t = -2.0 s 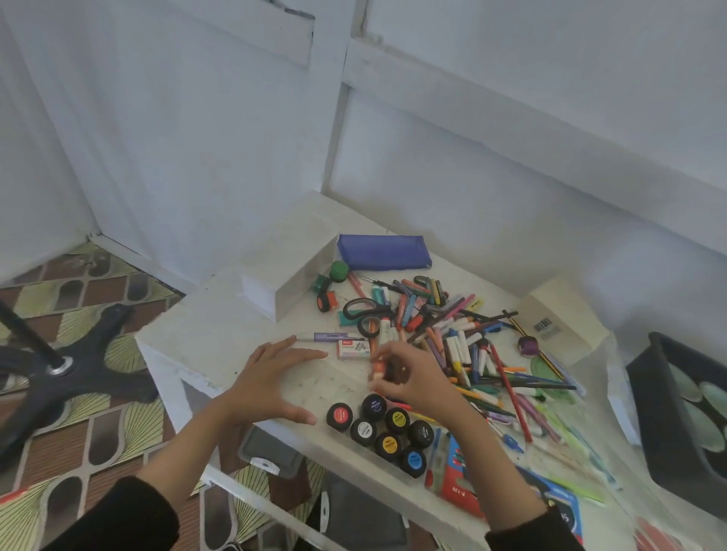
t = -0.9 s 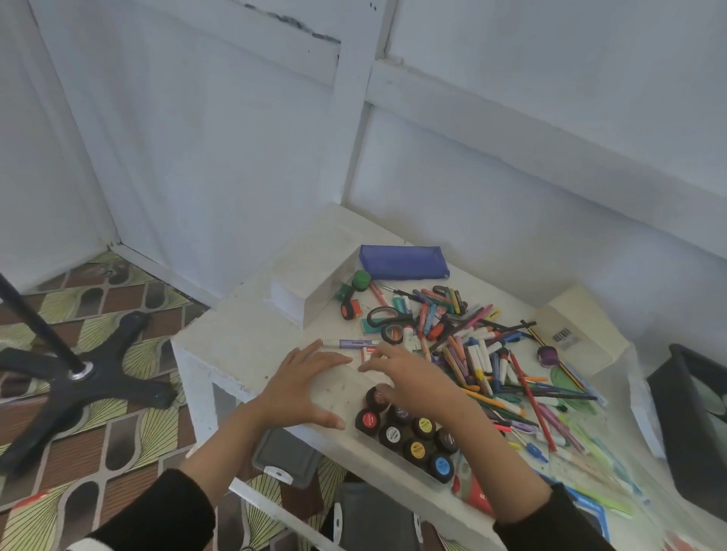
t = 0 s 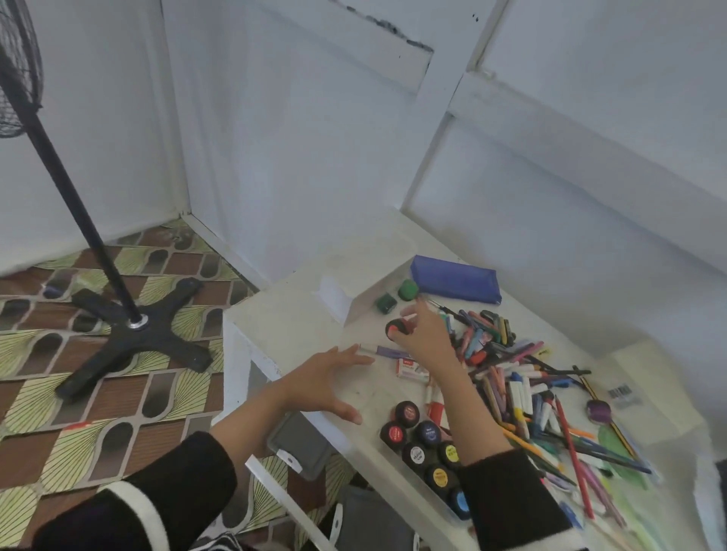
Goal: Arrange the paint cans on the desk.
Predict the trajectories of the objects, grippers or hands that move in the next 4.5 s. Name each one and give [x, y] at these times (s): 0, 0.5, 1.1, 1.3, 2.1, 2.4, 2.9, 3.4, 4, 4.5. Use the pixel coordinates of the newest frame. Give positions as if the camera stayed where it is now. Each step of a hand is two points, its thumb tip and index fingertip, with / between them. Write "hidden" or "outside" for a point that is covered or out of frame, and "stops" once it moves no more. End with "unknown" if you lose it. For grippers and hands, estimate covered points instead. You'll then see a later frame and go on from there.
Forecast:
orange paint pot: [398, 329] [375, 415] stops
purple paint pot: [599, 411] [599, 411] [599, 411] [599, 411] [605, 412] [542, 407] [402, 393] [392, 393] stops
left hand: [362, 419]/[373, 357] [366, 422]/[375, 359] [369, 425]/[378, 358] [375, 430]/[382, 359] [382, 424]/[389, 359] [383, 434]/[383, 351] [381, 432]/[381, 353] [380, 431]/[380, 354] [375, 425]/[374, 357] [358, 416]/[369, 356]
right hand: [391, 329]/[401, 316] [374, 416]/[364, 401] [395, 386]/[382, 383] [483, 359]/[471, 356] [590, 414]/[597, 404] [510, 393]/[528, 386] [384, 399]/[392, 379] [404, 375]/[396, 379] [396, 375]/[372, 385] [380, 305]/[392, 290]

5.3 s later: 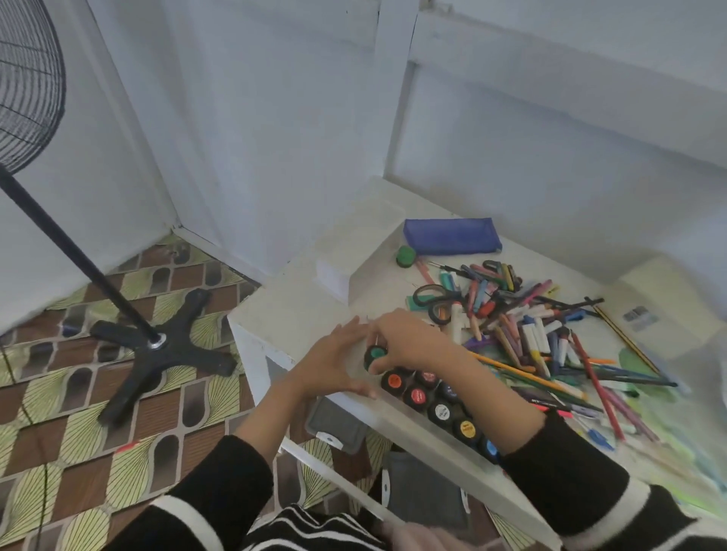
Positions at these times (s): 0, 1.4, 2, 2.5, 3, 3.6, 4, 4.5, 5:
green paint pot: [406, 257] [404, 258] [399, 316] [385, 346] stops
clear plastic paint set lid: hidden hidden hidden hidden hidden outside outside outside [721, 451]
left hand: [382, 393]/[381, 328] [379, 388]/[377, 331] [380, 391]/[379, 331] [385, 392]/[381, 330] [386, 359]/[381, 325] [636, 477]/[654, 492] [682, 445]/[665, 401] [686, 433]/[659, 391] [608, 360]/[589, 325]
right hand: [367, 370]/[372, 347] [399, 259]/[405, 259] [398, 328]/[388, 307] [385, 358]/[375, 333] [412, 334]/[403, 328] outside outside outside [717, 522]/outside

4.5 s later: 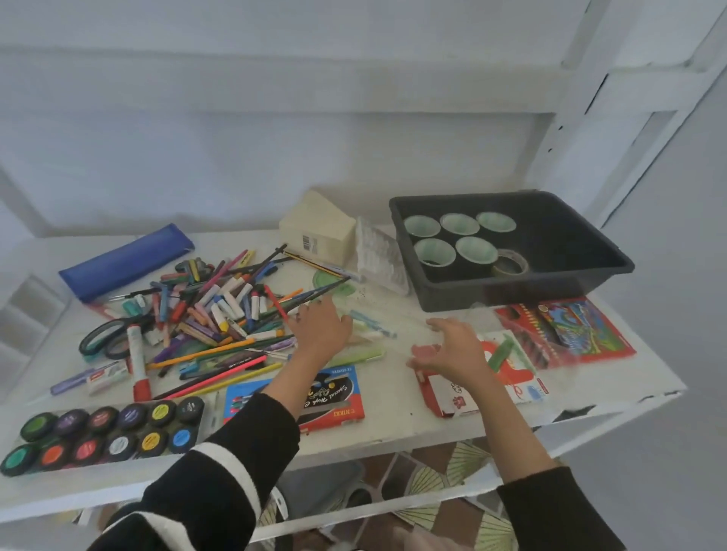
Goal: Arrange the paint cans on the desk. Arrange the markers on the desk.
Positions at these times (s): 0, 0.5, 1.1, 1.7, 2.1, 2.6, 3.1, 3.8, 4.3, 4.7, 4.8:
paint pot with salmon-brown label: [102, 419] [102, 419] [102, 419] [102, 419] [102, 419] [102, 419] [102, 419] [97, 420] [159, 340] [465, 316] [541, 327]
orange paint pot: [52, 456] [52, 456] [52, 456] [52, 456] [52, 456] [52, 456] [52, 456] [52, 456] [118, 358] [428, 308] [500, 315]
purple paint pot: [72, 423] [72, 423] [72, 423] [72, 423] [72, 423] [72, 423] [72, 423] [71, 423] [141, 331] [448, 295] [522, 303]
teal paint pot: [18, 460] [18, 460] [18, 460] [18, 460] hidden hidden hidden hidden [92, 350] [410, 287] [482, 293]
green paint pot: [39, 427] [39, 427] [39, 427] [39, 427] [39, 427] [39, 427] [39, 427] [38, 427] [109, 322] [428, 276] [502, 283]
clear tray of paint pots: [109, 435] [109, 435] [109, 435] [109, 435] [109, 435] [109, 435] [109, 435] [101, 440] [152, 361] [457, 333] [533, 341]
clear plastic paint set lid: [386, 324] [287, 330] [82, 436] [78, 439] [82, 438] [82, 440] [89, 439] [71, 442] [124, 359] [457, 329] [537, 338]
left hand: [343, 314]/[326, 294] [230, 305]/[211, 285] [38, 426]/[30, 417] [43, 434]/[18, 427] [47, 430]/[37, 436] [24, 433]/[12, 434] [26, 432]/[13, 434] [31, 429]/[22, 431] [71, 332]/[89, 325] [406, 300]/[408, 275] [483, 313]/[486, 293]
right hand: [406, 360]/[427, 318] [323, 375]/[342, 317] [151, 467]/[173, 390] [155, 467]/[171, 387] [161, 471]/[173, 387] [211, 419]/[175, 395] [210, 408]/[188, 396] [140, 474]/[120, 410] [190, 406]/[183, 340] [457, 387]/[486, 333] [523, 391]/[558, 345]

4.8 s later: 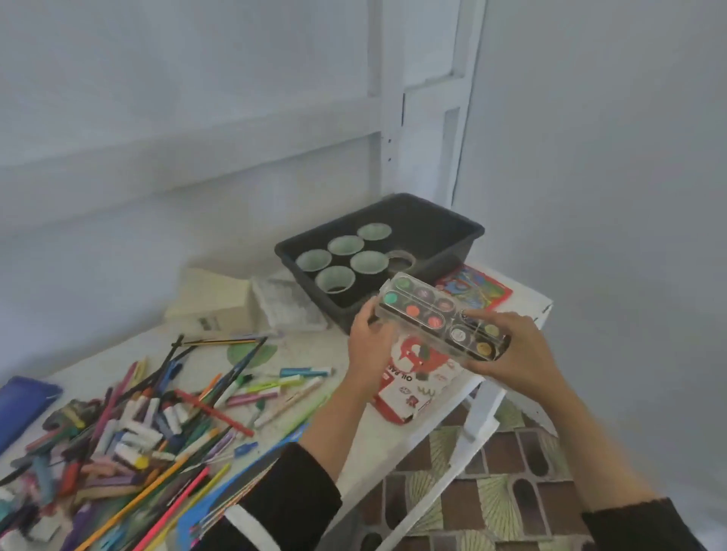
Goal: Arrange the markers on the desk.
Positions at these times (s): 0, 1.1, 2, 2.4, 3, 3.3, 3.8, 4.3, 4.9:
paint pot with salmon-brown label: [445, 307] [508, 270] [507, 272] [507, 272] [507, 272] hidden hidden hidden hidden
orange paint pot: [412, 311] [482, 272] [483, 273] [483, 273] [483, 273] hidden hidden hidden hidden
purple paint pot: [424, 294] [493, 264] [492, 266] [492, 266] [492, 266] hidden hidden hidden hidden
teal paint pot: [391, 300] [467, 265] [469, 265] [469, 265] [469, 265] hidden hidden hidden hidden
green paint pot: [402, 284] [480, 258] [478, 259] [478, 259] [478, 259] hidden hidden hidden hidden
clear tray of paint pots: [445, 322] [509, 275] [512, 277] [512, 277] [512, 277] [512, 277] hidden hidden hidden
clear plastic paint set lid: [446, 318] [512, 272] [512, 274] [512, 274] [512, 274] [512, 274] hidden hidden hidden
clear ridged plastic crayon tray: hidden [442, 323] [460, 313] [396, 350] [360, 365] [309, 415] outside outside outside
left hand: [399, 316]/[394, 298] [467, 317]/[463, 313] [442, 307]/[445, 306] [366, 358]/[359, 337] [321, 360]/[316, 348] [247, 436]/[252, 422] outside outside outside
right hand: [457, 365]/[463, 315] [515, 302]/[517, 276] [475, 296]/[467, 297] [411, 370]/[392, 324] [382, 394]/[349, 354] [340, 390]/[321, 374] [191, 513]/[163, 516] outside [125, 466]/[135, 439]

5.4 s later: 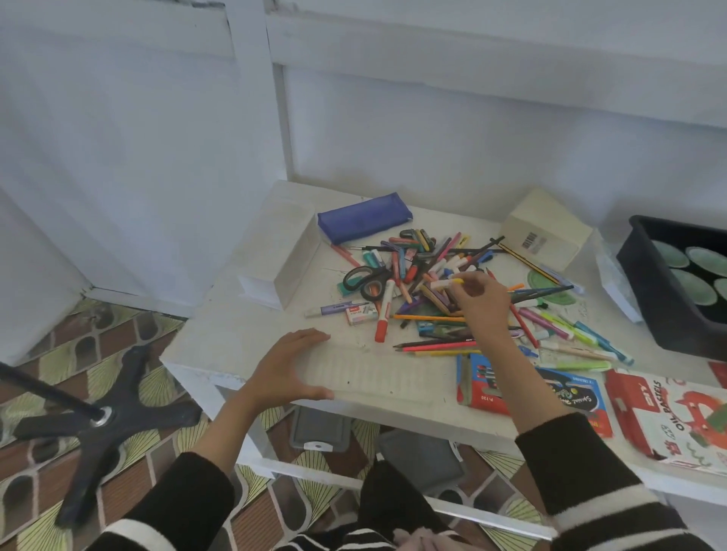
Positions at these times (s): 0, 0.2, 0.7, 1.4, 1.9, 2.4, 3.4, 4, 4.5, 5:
yellow crayon with white wrapper: [446, 284] [400, 306] [331, 352] [310, 364] [326, 365] stops
blue crayon with white wrapper: hidden hidden hidden hidden hidden [457, 279] [351, 350] [334, 363] stops
right hand: [453, 282]/[453, 277] [406, 291]/[397, 293] [332, 355]/[325, 347] [320, 373]/[321, 369] [397, 292]/[395, 296] [452, 277]/[459, 285] [358, 341]/[351, 335] [335, 373]/[330, 370] [486, 312]/[480, 299] [493, 312]/[494, 313]

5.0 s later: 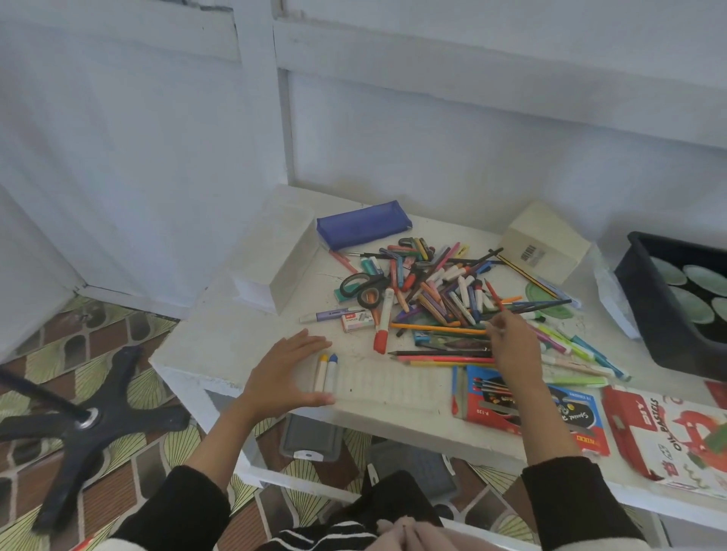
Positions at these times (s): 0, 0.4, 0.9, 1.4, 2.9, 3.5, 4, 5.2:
orange crayon with white wrapper: [491, 325] [470, 318] [342, 376] stops
green crayon with white wrapper: hidden hidden hidden hidden [541, 330] [403, 355] [348, 373] [348, 375]
right hand: [491, 323]/[492, 325] [476, 311]/[479, 304] [346, 382]/[344, 375] [350, 379]/[345, 367] [530, 322]/[535, 315] [414, 347]/[411, 342] [349, 389]/[342, 383] [378, 386]/[349, 381]

